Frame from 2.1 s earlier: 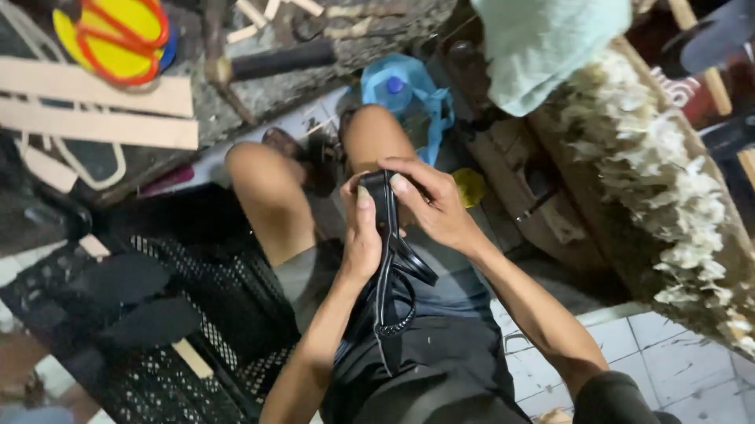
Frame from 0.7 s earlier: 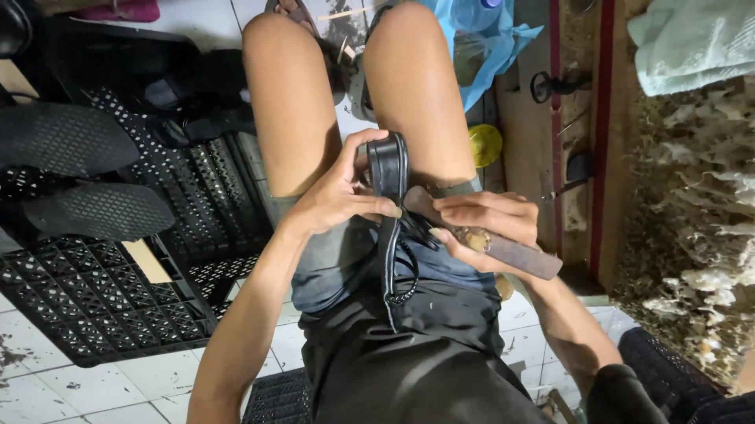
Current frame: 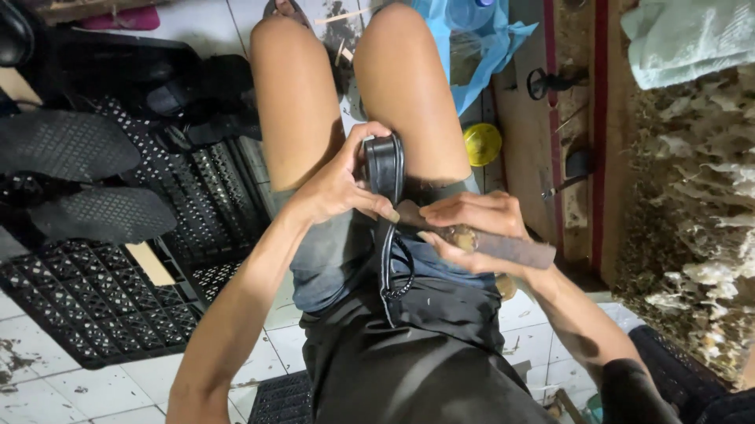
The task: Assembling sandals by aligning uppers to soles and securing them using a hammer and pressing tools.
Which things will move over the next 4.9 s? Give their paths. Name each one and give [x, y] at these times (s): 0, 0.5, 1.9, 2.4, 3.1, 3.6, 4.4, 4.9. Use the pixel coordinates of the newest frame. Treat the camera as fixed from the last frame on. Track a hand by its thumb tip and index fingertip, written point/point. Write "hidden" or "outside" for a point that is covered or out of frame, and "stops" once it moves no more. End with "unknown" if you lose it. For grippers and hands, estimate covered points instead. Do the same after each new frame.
black strappy heeled sandal: [389, 227] [399, 230] [401, 235] [401, 234] [348, 305] [353, 202] [321, 180] [332, 179]
hammer with black grip: [468, 238] [473, 263] [477, 258] [476, 265] [447, 231] [482, 228] outside outside
left hand: [397, 213]/[387, 134] [404, 231]/[404, 130] [403, 258]/[385, 154] [395, 255]/[377, 168] [383, 265]/[405, 245] [254, 222]/[318, 190] [326, 224]/[309, 179] [346, 230]/[304, 180]
right hand: [425, 234]/[428, 226] [436, 264]/[440, 248] [435, 261]/[440, 244] [438, 266]/[440, 252] [419, 300]/[404, 219] [445, 248]/[470, 201] outside [327, 128]/[329, 101]

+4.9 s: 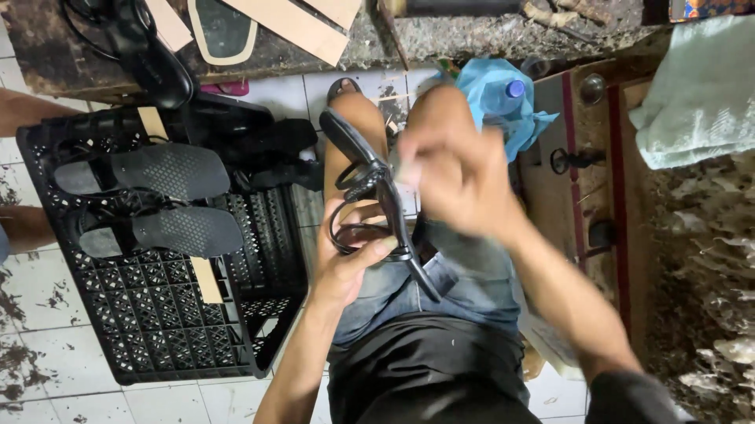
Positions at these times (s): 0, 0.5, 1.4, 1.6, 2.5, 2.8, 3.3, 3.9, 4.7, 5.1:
black strappy heeled sandal: [385, 203] [393, 261] [428, 272] [427, 260] [365, 193] [372, 189] [388, 178] [398, 204] [422, 185] [364, 186]
left hand: [391, 244]/[363, 203] [357, 239]/[358, 226] [398, 253]/[397, 257] [397, 257]/[399, 250] [384, 215]/[368, 194] [391, 203]/[393, 176] [401, 204]/[394, 169] [412, 221]/[381, 198] [415, 217]/[390, 179] [392, 201]/[383, 181]
right hand: [399, 154]/[401, 139] [420, 240]/[424, 238] [448, 227]/[445, 222] [448, 230]/[449, 196] [407, 240]/[410, 229] [409, 210]/[413, 229] [423, 206]/[407, 223] [467, 235]/[481, 217] [431, 220]/[435, 218] [408, 241]/[401, 219]

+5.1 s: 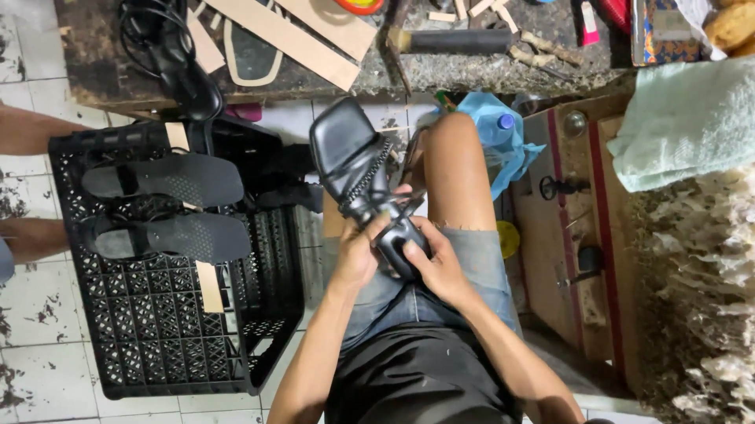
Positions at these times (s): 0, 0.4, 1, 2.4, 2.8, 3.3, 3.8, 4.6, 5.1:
black strappy heeled sandal: [369, 188] [346, 197] [356, 180] [416, 237] [403, 231] [310, 80] [292, 32] stops
left hand: [394, 202]/[387, 186] [356, 227]/[340, 210] [284, 179]/[296, 155] [434, 237]/[440, 204] [394, 176]/[405, 172] [258, 93]/[276, 76] [312, 95]/[307, 72] [702, 155]/[699, 136] outside
right hand: [407, 242]/[401, 223] [389, 228]/[384, 240] [381, 225]/[381, 224] [452, 228]/[456, 191] [444, 221]/[439, 183] [356, 149]/[357, 110] [396, 122]/[396, 85] outside outside

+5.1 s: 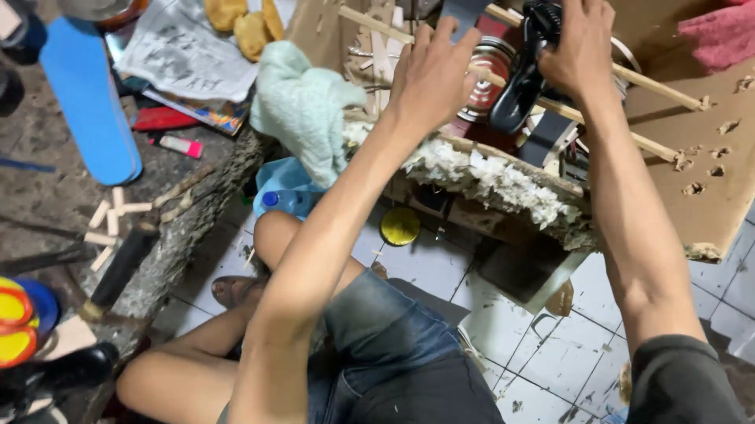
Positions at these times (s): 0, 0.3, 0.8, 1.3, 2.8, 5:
black strappy sandal upper with pink underside: [527, 65] [532, 60] [540, 53] [536, 54] [557, 17] [563, 18]
dark grey rubber outsole: [465, 12] [464, 11] [446, 21] [450, 14] [453, 8] [463, 27]
left hand: [474, 74]/[475, 41] [446, 66]/[474, 38] [438, 84]/[469, 40] [437, 77]/[460, 44] [433, 71]/[463, 40] [466, 83]/outside
right hand: [551, 51]/outside [561, 43]/outside [546, 37]/[530, 19] [544, 42]/[525, 27] [571, 19]/[577, 15] outside/[622, 12]

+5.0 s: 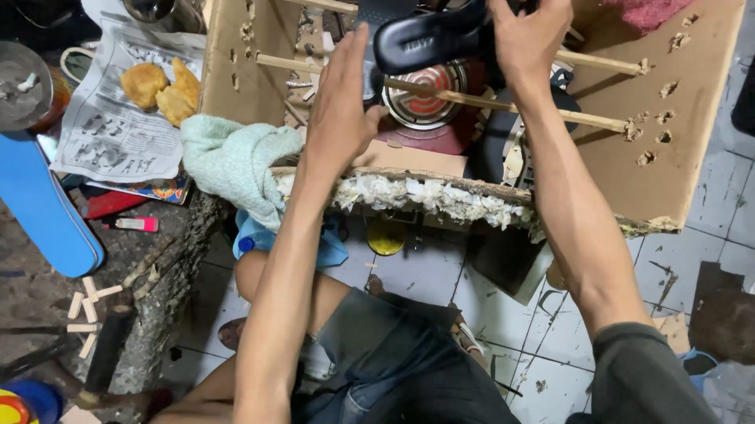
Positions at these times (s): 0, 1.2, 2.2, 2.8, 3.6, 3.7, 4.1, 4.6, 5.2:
hammer with black grip: [104, 359] [104, 359] [292, 348] [291, 325] [263, 308] [270, 308] [285, 320] [327, 321] [329, 329]
black strappy sandal upper with pink underside: [454, 33] [288, 414] [269, 413] [275, 414] [285, 406] [289, 404] [296, 405] [297, 404] outside
left hand: [383, 110]/[362, 28] [271, 401]/[264, 407] [259, 388]/[258, 376] [262, 387]/[263, 374] [272, 394]/[271, 389] [275, 394]/[273, 388] [280, 394]/[278, 388] [282, 394]/[278, 388] outside
right hand: [488, 3]/[514, 13] [172, 386]/[153, 363] [263, 404]/[260, 383] [269, 380]/[270, 363] [243, 368]/[271, 388] [249, 374]/[274, 384] [263, 369]/[294, 395] [315, 365]/[336, 381] [311, 380]/[322, 393]

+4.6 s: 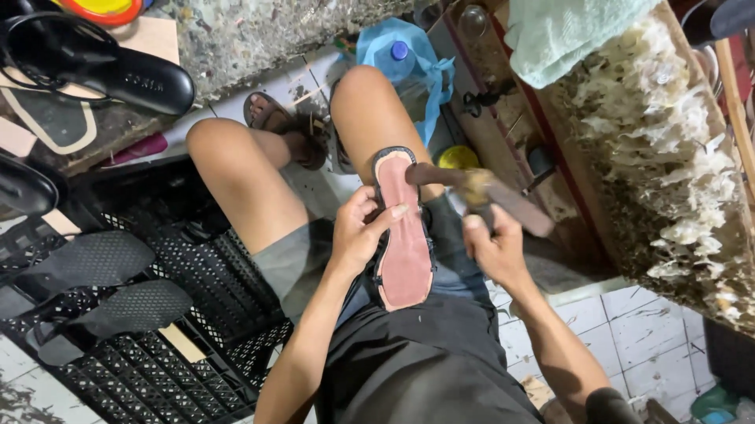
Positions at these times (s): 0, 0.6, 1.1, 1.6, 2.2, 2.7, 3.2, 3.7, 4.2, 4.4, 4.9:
hammer with black grip: [478, 188] [495, 197] [399, 183] [470, 156] [462, 190] [471, 215] [447, 240] [286, 124] [233, 56] stops
black strappy sandal upper with pink underside: [402, 230] [358, 217] [329, 209] [328, 200] [325, 203] [318, 199] [314, 196] [302, 213] [297, 191] [296, 191] [289, 200]
small beige strip: outside outside outside outside outside outside outside outside outside outside [288, 156]
left hand: [401, 210]/[390, 202] [351, 205]/[327, 185] [320, 220]/[298, 207] [316, 219]/[296, 209] [306, 222]/[290, 217] [301, 216]/[287, 213] [301, 211]/[283, 207] [284, 219]/[276, 207] [260, 211]/[245, 194] [259, 209]/[244, 191] [256, 213]/[234, 195]
right hand: [469, 214]/[470, 241] [471, 222]/[466, 240] [393, 201]/[407, 203] [443, 197]/[449, 222] [453, 212]/[436, 228] [443, 233]/[435, 256] [421, 260]/[423, 264] [295, 158]/[294, 121] outside outside [267, 166]/[254, 153]

